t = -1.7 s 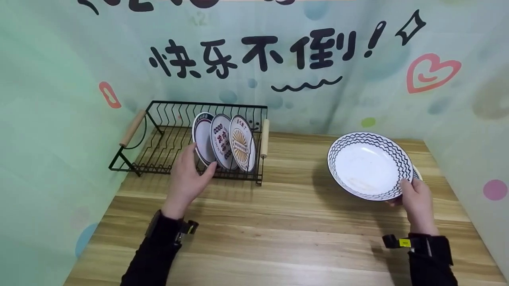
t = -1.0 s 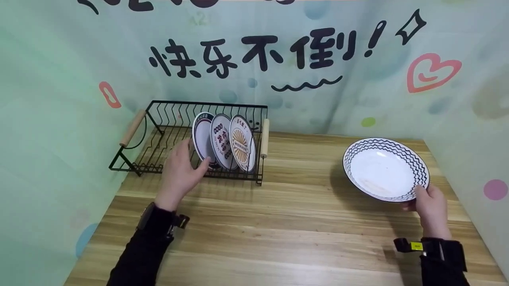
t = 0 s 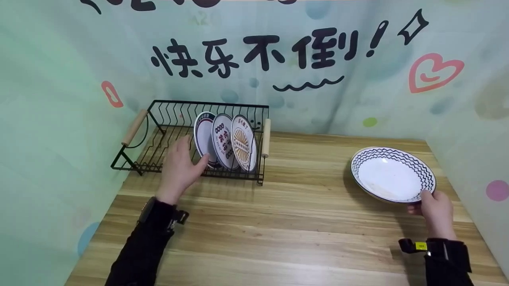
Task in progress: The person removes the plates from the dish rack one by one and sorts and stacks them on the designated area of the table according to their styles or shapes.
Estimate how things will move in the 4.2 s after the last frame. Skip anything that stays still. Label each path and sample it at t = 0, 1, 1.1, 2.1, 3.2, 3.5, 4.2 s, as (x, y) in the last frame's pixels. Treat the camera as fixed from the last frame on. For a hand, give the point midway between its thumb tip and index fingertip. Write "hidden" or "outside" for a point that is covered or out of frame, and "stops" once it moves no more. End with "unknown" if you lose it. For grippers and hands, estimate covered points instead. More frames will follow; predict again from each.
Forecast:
left hand: (197, 140) (201, 133) stops
right hand: (418, 188) (420, 188) (420, 188) (419, 193) (427, 176) (420, 171) (397, 168)

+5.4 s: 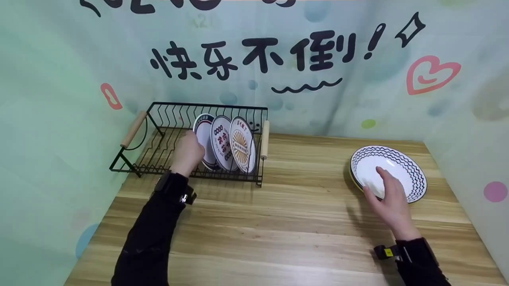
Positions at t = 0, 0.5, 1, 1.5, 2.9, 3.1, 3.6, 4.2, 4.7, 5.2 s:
white plate with teal rim and red ring: (205, 141) (205, 140) (199, 129) (183, 115) (181, 108) (189, 111) (203, 116) (222, 125) (237, 132) (246, 137)
left hand: (194, 135) (193, 134) (184, 126) (167, 118) (163, 119) (171, 123) (183, 126) (200, 133) (213, 139) (222, 143)
right hand: (370, 173) (361, 173) (352, 172) (347, 172) (332, 168) (334, 166) (332, 164) (329, 163) stops

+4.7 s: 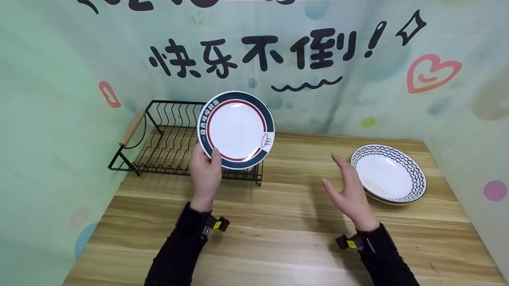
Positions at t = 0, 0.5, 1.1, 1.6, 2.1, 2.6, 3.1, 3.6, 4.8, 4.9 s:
white plate with teal rim and red ring: (236, 130) (245, 136) (258, 143) (271, 152) (280, 160) (286, 166) (290, 170) (292, 172) (299, 171) (302, 169)
left hand: (212, 137) (221, 142) (233, 149) (245, 153) (253, 161) (259, 164) (262, 167) (264, 169) (264, 164) (263, 163)

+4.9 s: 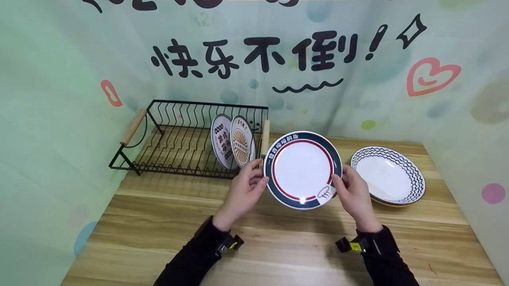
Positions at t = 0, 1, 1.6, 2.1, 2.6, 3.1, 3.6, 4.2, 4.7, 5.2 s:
white plate with teal rim and red ring: (302, 170) (311, 165) (314, 165) (315, 165) (315, 167) (315, 168) (315, 169) (314, 172) stops
left hand: (264, 163) (252, 156) (242, 149) (235, 146) (231, 144) (225, 142) (221, 141) (217, 140) (215, 139) (213, 135)
right hand: (330, 167) (339, 163) (342, 163) (342, 163) (341, 165) (340, 167) (340, 168) (338, 170) stops

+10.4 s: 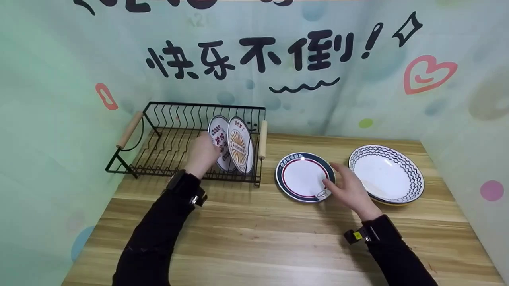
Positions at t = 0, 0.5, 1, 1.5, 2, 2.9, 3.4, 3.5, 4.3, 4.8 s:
white plate with red Chinese characters: (220, 142) (218, 139) (208, 126) (196, 120) (189, 114) (199, 115) (208, 120) (210, 121) (222, 129) (236, 137)
left hand: (211, 140) (209, 135) (192, 126) (178, 123) (172, 121) (181, 126) (189, 131) (190, 132) (200, 139) (213, 143)

